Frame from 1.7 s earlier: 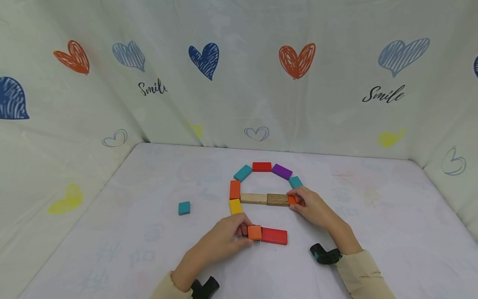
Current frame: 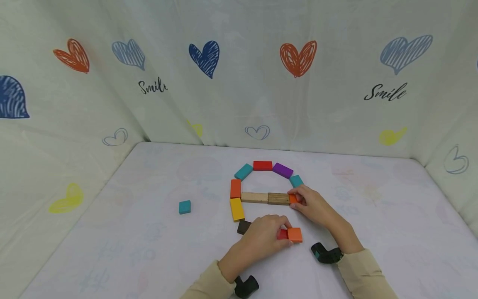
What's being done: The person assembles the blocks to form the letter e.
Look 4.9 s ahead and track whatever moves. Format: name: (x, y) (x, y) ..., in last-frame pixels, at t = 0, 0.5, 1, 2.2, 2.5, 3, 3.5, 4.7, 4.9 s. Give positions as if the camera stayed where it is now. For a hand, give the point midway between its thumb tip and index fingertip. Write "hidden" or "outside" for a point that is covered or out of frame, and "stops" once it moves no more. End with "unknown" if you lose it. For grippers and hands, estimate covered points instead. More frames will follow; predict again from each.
left hand: (289, 239) (290, 242) (289, 242) (280, 233) (264, 221) (236, 209) (213, 204) (179, 201) (178, 206)

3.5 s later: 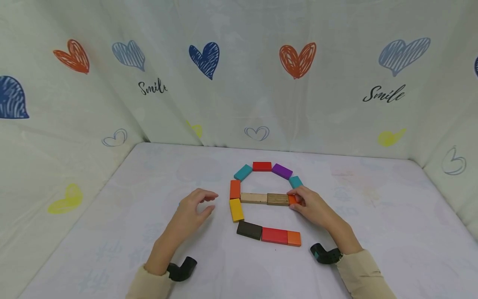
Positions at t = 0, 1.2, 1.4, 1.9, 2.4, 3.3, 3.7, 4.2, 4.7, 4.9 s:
small teal square block: (185, 207) (185, 207) (185, 207) (184, 207) (184, 207) (189, 207) (198, 206) (211, 206) (232, 211) (239, 213)
left hand: (213, 205) (179, 202) (178, 207) (180, 210) (181, 210) (184, 209) (194, 208) (210, 208) (230, 213) (237, 215)
right hand: (288, 202) (288, 202) (288, 202) (288, 202) (288, 202) (288, 202) (289, 203) (292, 205) (296, 214) (295, 215)

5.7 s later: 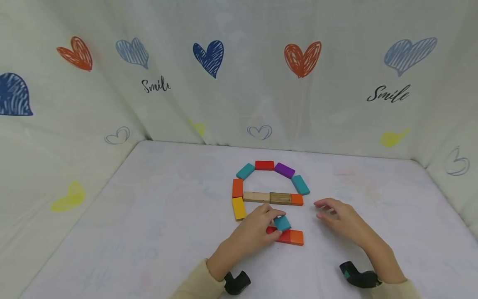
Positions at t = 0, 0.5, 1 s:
small teal square block: (282, 223) (305, 234) (313, 239)
left hand: (282, 227) (303, 239) (310, 242)
right hand: (315, 213) (323, 210) (326, 208)

